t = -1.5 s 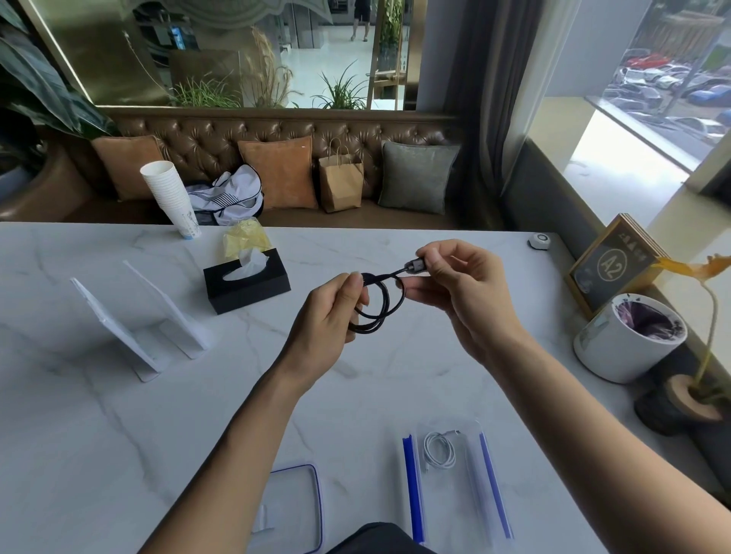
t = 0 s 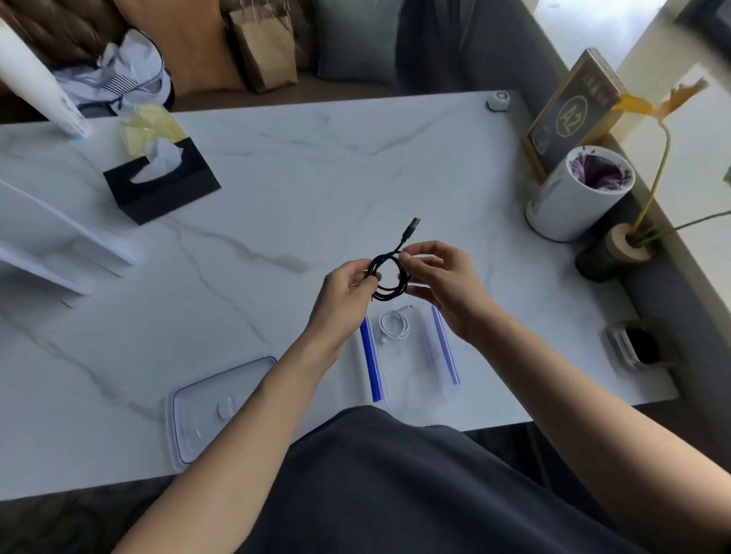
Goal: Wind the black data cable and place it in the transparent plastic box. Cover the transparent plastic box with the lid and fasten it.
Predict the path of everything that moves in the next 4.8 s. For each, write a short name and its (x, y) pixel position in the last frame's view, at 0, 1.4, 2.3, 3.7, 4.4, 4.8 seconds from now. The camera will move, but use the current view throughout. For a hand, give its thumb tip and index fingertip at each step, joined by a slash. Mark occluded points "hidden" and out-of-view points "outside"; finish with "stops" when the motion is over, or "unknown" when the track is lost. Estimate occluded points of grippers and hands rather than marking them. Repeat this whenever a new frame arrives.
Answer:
black data cable: (387, 275) (411, 368) stops
transparent lid with blue rim: (220, 409) (220, 409) (220, 409) (208, 348) (337, 311) (407, 335)
left hand: (375, 279)/(384, 264) (390, 339)/(392, 354) (378, 343)/(384, 345) (172, 339)/(183, 370) (331, 299)/(325, 278) (383, 334)/(374, 325)
right hand: (401, 259)/(403, 260) (428, 363)/(414, 351) (418, 343)/(407, 324) (282, 317)/(279, 305) (403, 307)/(407, 296) (443, 333)/(441, 330)

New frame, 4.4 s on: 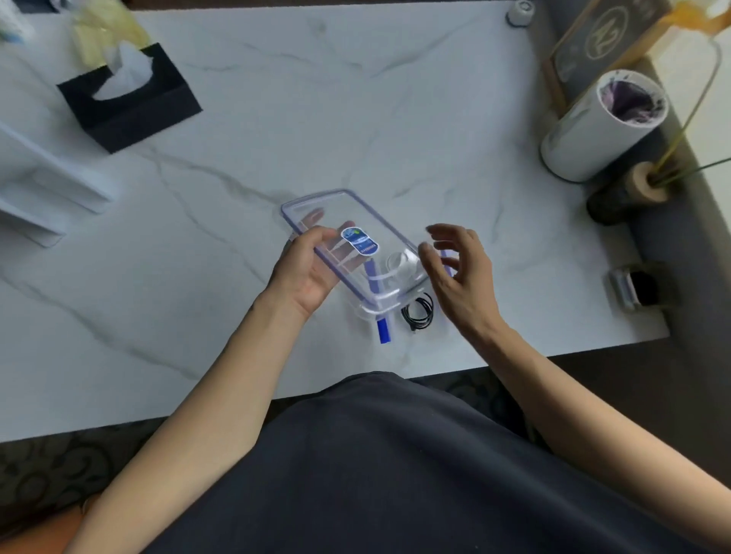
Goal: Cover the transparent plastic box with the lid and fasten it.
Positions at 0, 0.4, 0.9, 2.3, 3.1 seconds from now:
transparent lid with blue rim: (355, 249) (421, 277) (420, 288) stops
left hand: (343, 237)/(335, 214) (394, 275)/(383, 266) (390, 293)/(372, 287) stops
right hand: (422, 247)/(425, 235) (458, 275)/(454, 272) (453, 289)/(457, 281) stops

